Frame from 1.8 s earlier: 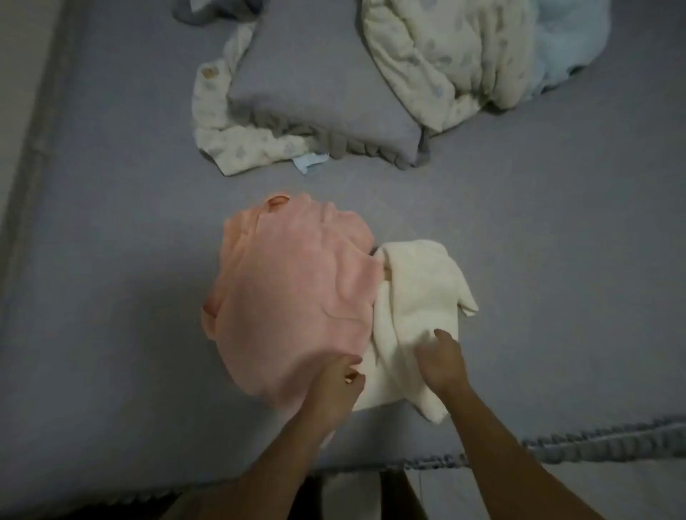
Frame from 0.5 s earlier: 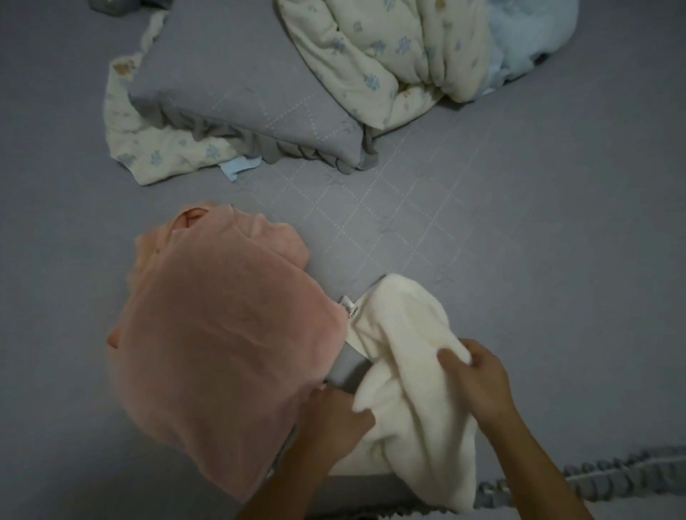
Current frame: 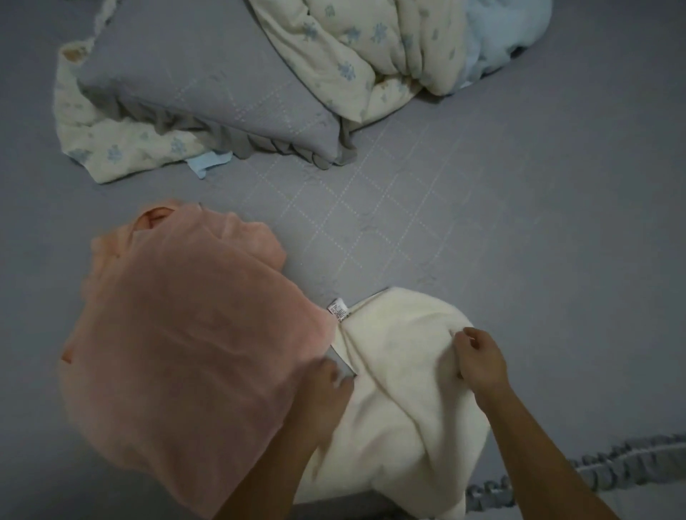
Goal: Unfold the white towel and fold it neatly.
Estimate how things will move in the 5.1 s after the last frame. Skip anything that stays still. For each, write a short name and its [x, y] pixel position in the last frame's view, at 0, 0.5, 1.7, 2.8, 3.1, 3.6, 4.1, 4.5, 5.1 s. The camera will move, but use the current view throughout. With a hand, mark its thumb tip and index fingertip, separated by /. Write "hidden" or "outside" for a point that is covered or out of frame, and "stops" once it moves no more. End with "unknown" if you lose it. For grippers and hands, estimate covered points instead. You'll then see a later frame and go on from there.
white towel: [397, 397] [412, 376] [390, 285] [393, 318] [404, 343] [413, 360] [437, 387] [419, 317] [417, 296]
left hand: [348, 379]/[337, 392] [359, 282]/[360, 288] [324, 221]/[307, 201] [332, 501]/[312, 484] [300, 507]/[301, 513] outside outside [316, 375]/[301, 342] [334, 266]/[328, 277]
right hand: [456, 333]/[461, 334] [446, 322]/[452, 332] [479, 214]/[490, 209] [446, 462]/[471, 462] [515, 486]/[507, 490] outside [567, 484]/[564, 477] [506, 370]/[507, 345] [517, 274]/[513, 280]

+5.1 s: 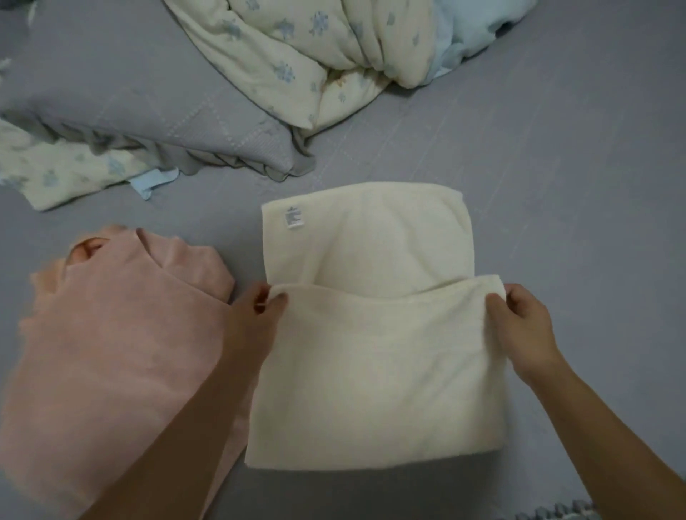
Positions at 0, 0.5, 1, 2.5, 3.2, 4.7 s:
white towel: [375, 327] [367, 300] [369, 298] [399, 379] [404, 372] [396, 365]
left hand: [282, 295]/[276, 307] [264, 216]/[257, 232] [274, 206]/[273, 211] [304, 396]/[282, 387] [271, 266]/[267, 264] [364, 492]/[359, 442]
right hand: [492, 298]/[488, 305] [459, 225]/[463, 227] [463, 194]/[466, 194] [499, 375]/[504, 377] [491, 250]/[496, 259] [473, 469]/[479, 402]

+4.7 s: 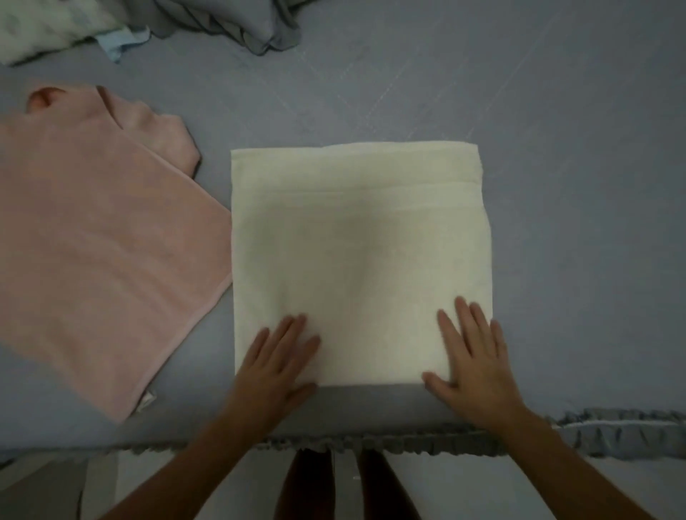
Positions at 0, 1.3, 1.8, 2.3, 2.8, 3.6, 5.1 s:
white towel: [362, 265] [367, 281] [388, 304] [384, 306] [398, 303] [396, 415] [419, 341]
left hand: [311, 379]/[312, 332] [242, 258]/[234, 263] [286, 353]/[274, 343] [278, 300]/[264, 298] [292, 294]/[291, 302] [313, 504]/[290, 468] [406, 323]/[413, 281]
right hand: [425, 372]/[443, 310] [488, 263]/[498, 264] [508, 292]/[519, 293] [375, 305]/[378, 259] [429, 343]/[422, 361] outside [466, 335]/[493, 302]

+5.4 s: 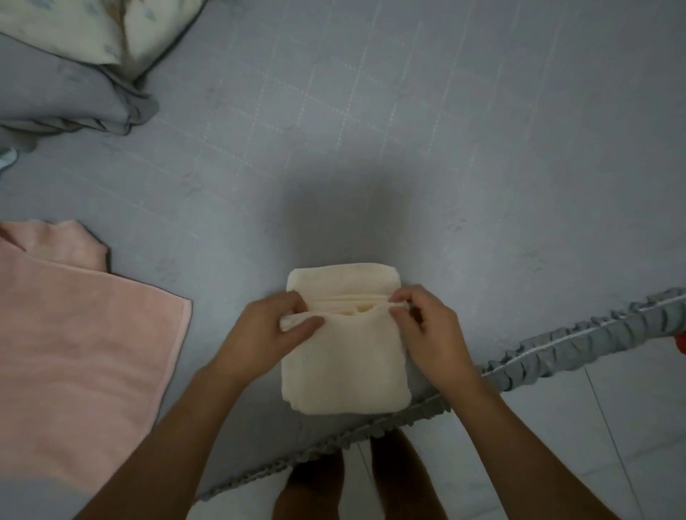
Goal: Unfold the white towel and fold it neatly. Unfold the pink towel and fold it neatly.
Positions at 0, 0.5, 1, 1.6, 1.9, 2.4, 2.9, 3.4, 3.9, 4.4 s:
white towel: [345, 341] [344, 332] [343, 330] [351, 331] [353, 326] [352, 329] [328, 370] [84, 443] outside outside
left hand: [318, 319]/[304, 319] [317, 271]/[309, 273] [314, 309]/[290, 300] [302, 329]/[300, 323] [307, 301]/[297, 295] [309, 302]/[292, 306] [240, 346]/[256, 348] outside outside outside
right hand: [395, 305]/[391, 300] [375, 286]/[384, 280] [388, 311]/[394, 315] [400, 342]/[404, 347] [390, 309]/[411, 285] [401, 293]/[400, 294] [351, 316]/[347, 334] [1, 423]/[20, 406] outside outside

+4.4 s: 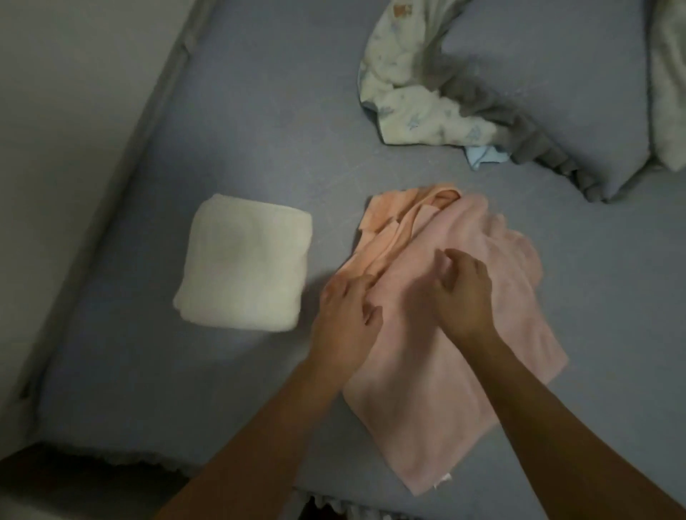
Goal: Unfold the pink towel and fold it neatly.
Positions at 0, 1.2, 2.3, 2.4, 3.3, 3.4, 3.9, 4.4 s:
pink towel: [445, 338] [519, 385] [548, 339] [550, 337] [554, 322] [571, 322] [552, 332] [600, 441]
left hand: [377, 302]/[367, 278] [457, 297]/[438, 293] [520, 230]/[490, 227] [523, 219]/[489, 221] [542, 262]/[520, 229] [565, 277]/[544, 229] [454, 476]/[418, 450] [517, 282]/[490, 267]
right hand: [437, 269]/[445, 257] [565, 340]/[567, 333] [656, 296]/[652, 301] [660, 276]/[663, 277] [620, 354]/[637, 345] [613, 389]/[615, 378] [626, 484]/[614, 475] outside

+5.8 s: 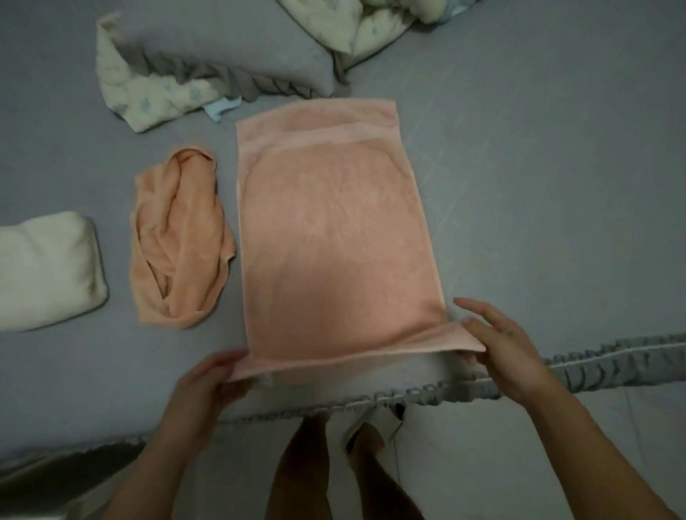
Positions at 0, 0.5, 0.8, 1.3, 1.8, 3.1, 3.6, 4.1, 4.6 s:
pink towel: [334, 241] [325, 210] [324, 187] [330, 188] [330, 190] [343, 267] stops
left hand: [228, 371]/[243, 355] [229, 204]/[207, 184] [226, 106]/[230, 120] [234, 97]/[233, 107] [243, 112]/[234, 117] [316, 236]/[313, 212] [303, 229]/[297, 202] [311, 300]/[300, 273] [272, 346]/[267, 349]
right hand: [464, 321]/[453, 305] [407, 200]/[421, 216] [400, 92]/[403, 109] [387, 114]/[392, 114] [393, 112]/[398, 114] [342, 227]/[340, 197] [353, 249]/[353, 218] [386, 293]/[387, 260] [433, 311]/[438, 314]

